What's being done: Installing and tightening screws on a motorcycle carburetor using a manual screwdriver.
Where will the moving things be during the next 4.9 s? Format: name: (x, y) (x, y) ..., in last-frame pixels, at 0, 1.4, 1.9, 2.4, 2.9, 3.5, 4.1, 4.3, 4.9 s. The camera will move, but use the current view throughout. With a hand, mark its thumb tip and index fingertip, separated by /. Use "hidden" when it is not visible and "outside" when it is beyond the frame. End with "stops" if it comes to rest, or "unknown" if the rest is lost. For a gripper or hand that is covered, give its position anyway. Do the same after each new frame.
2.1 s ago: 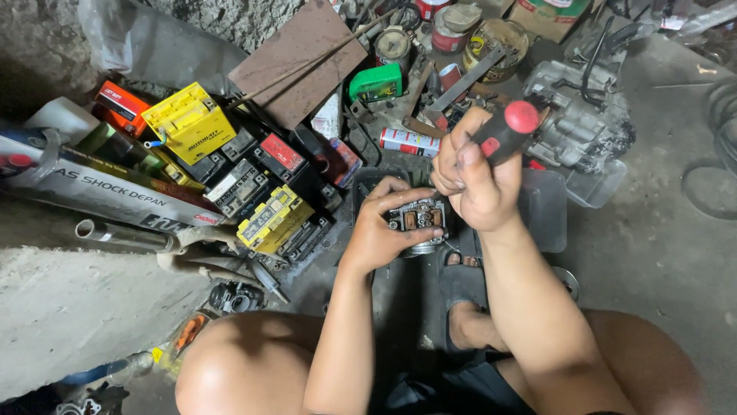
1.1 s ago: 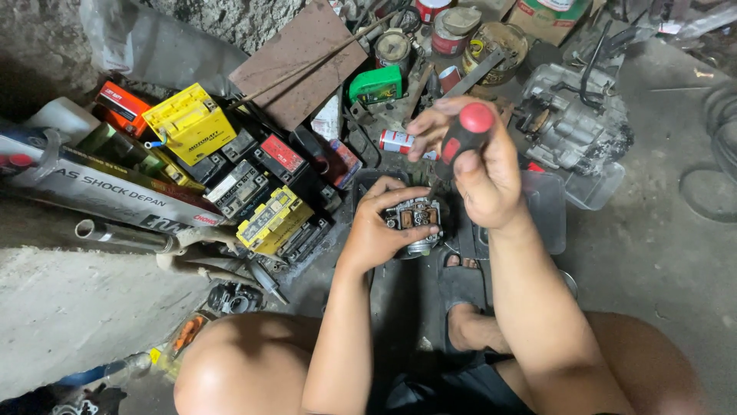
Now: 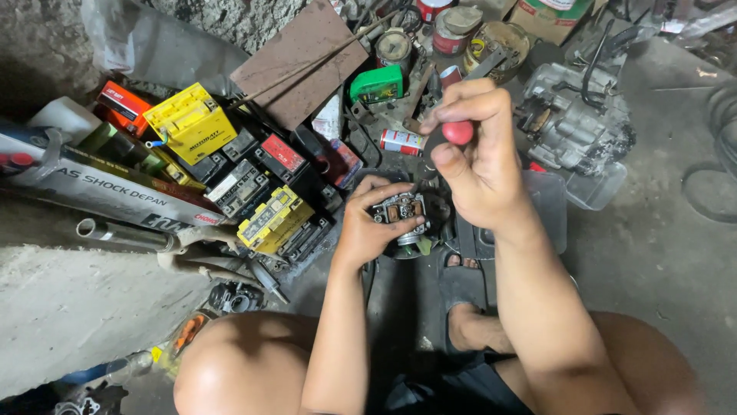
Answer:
red and black screwdriver: (438, 150) (427, 157) (429, 152) (434, 142) (440, 135) (428, 136) (430, 136) (422, 145) (436, 146)
right hand: (439, 145)/(443, 114) (409, 169)/(411, 115) (399, 164)/(422, 114) (412, 152)/(417, 109) (426, 145)/(427, 111) (431, 148)/(445, 71) (441, 150)/(448, 73) (416, 164)/(431, 93) (428, 160)/(436, 118)

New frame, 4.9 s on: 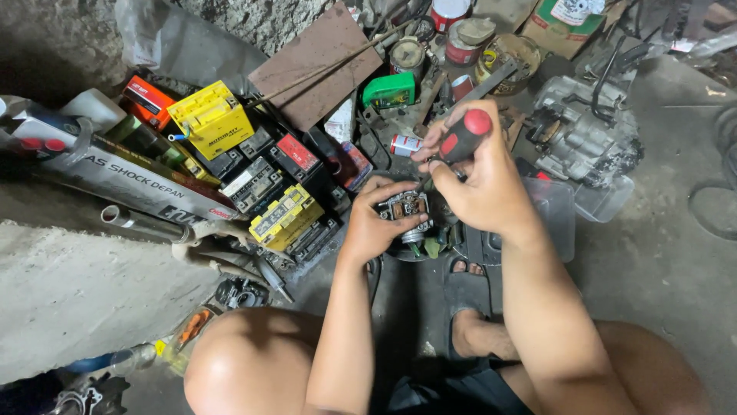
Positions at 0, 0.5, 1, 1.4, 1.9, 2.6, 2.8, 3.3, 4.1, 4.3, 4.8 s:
red and black screwdriver: (449, 152) (447, 144) (449, 143) (455, 140) (463, 148) (426, 184) (424, 187) stops
brown carburetor float: (409, 209) (406, 209) (408, 212) (406, 211) (407, 212) (399, 209) stops
left hand: (423, 222)/(414, 187) (421, 221)/(412, 186) (422, 225)/(413, 190) (422, 225)/(413, 190) (422, 225)/(414, 189) (416, 220)/(393, 169) (417, 221)/(395, 172) (414, 221)/(392, 176) stops
right hand: (441, 166)/(451, 125) (435, 161)/(446, 121) (433, 148)/(430, 139) (437, 144)/(433, 137) (439, 142)/(445, 138) (419, 196)/(416, 187) (422, 198)/(412, 186) (419, 198)/(412, 178) (416, 197)/(406, 187) stops

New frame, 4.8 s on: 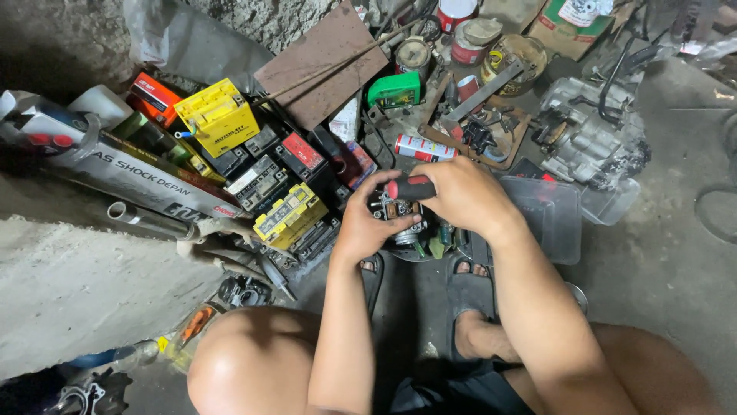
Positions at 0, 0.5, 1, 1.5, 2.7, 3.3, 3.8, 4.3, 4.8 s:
red and black screwdriver: (428, 187) (430, 185) (436, 180) (424, 177) (429, 185) (430, 184) (430, 184) (430, 182) (440, 175)
metal carburetor body: (397, 212) (394, 211) (393, 207) (361, 192) (392, 206) (391, 203) (390, 204) (389, 203) (380, 200)
brown carburetor float: (402, 209) (400, 208) (396, 204) (362, 189) (398, 203) (397, 200) (396, 202) (397, 201) (402, 191)
left hand: (415, 221)/(399, 174) (415, 221)/(396, 176) (412, 214)/(393, 178) (381, 192)/(353, 167) (420, 219)/(387, 170) (421, 214)/(384, 172) (421, 214)/(389, 175) (421, 216)/(389, 172) (410, 213)/(378, 172)
right hand: (424, 196)/(413, 185) (419, 198)/(409, 178) (423, 190)/(413, 171) (422, 187)/(425, 179) (417, 204)/(423, 189) (414, 196)/(421, 196) (414, 197)/(423, 198) (413, 191)/(426, 199) (426, 184)/(436, 193)

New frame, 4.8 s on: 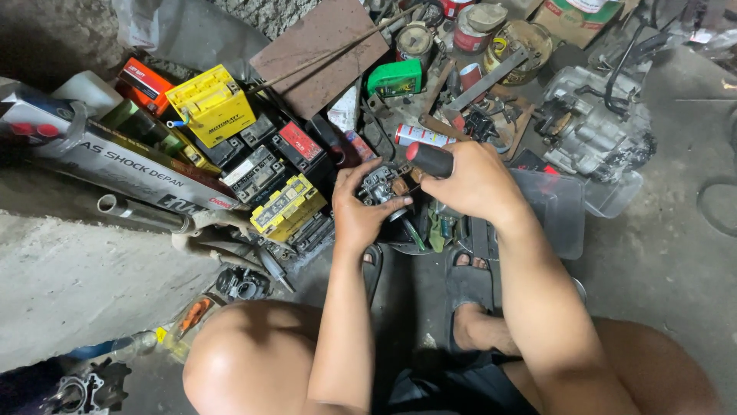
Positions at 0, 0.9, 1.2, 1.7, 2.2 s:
red and black screwdriver: (446, 165) (391, 215) (406, 191) (522, 163) (507, 175)
metal carburetor body: (382, 190) (327, 182) (329, 182) (400, 198) (411, 207)
brown carburetor float: (405, 181) (385, 232) (384, 224) hidden hidden
left hand: (413, 204)/(380, 161) (350, 174)/(310, 163) (354, 175)/(315, 160) (427, 211)/(400, 167) (434, 220)/(420, 179)
right hand: (430, 174)/(441, 183) (396, 223)/(399, 213) (401, 205)/(401, 189) (510, 160)/(500, 173) (492, 179)/(484, 180)

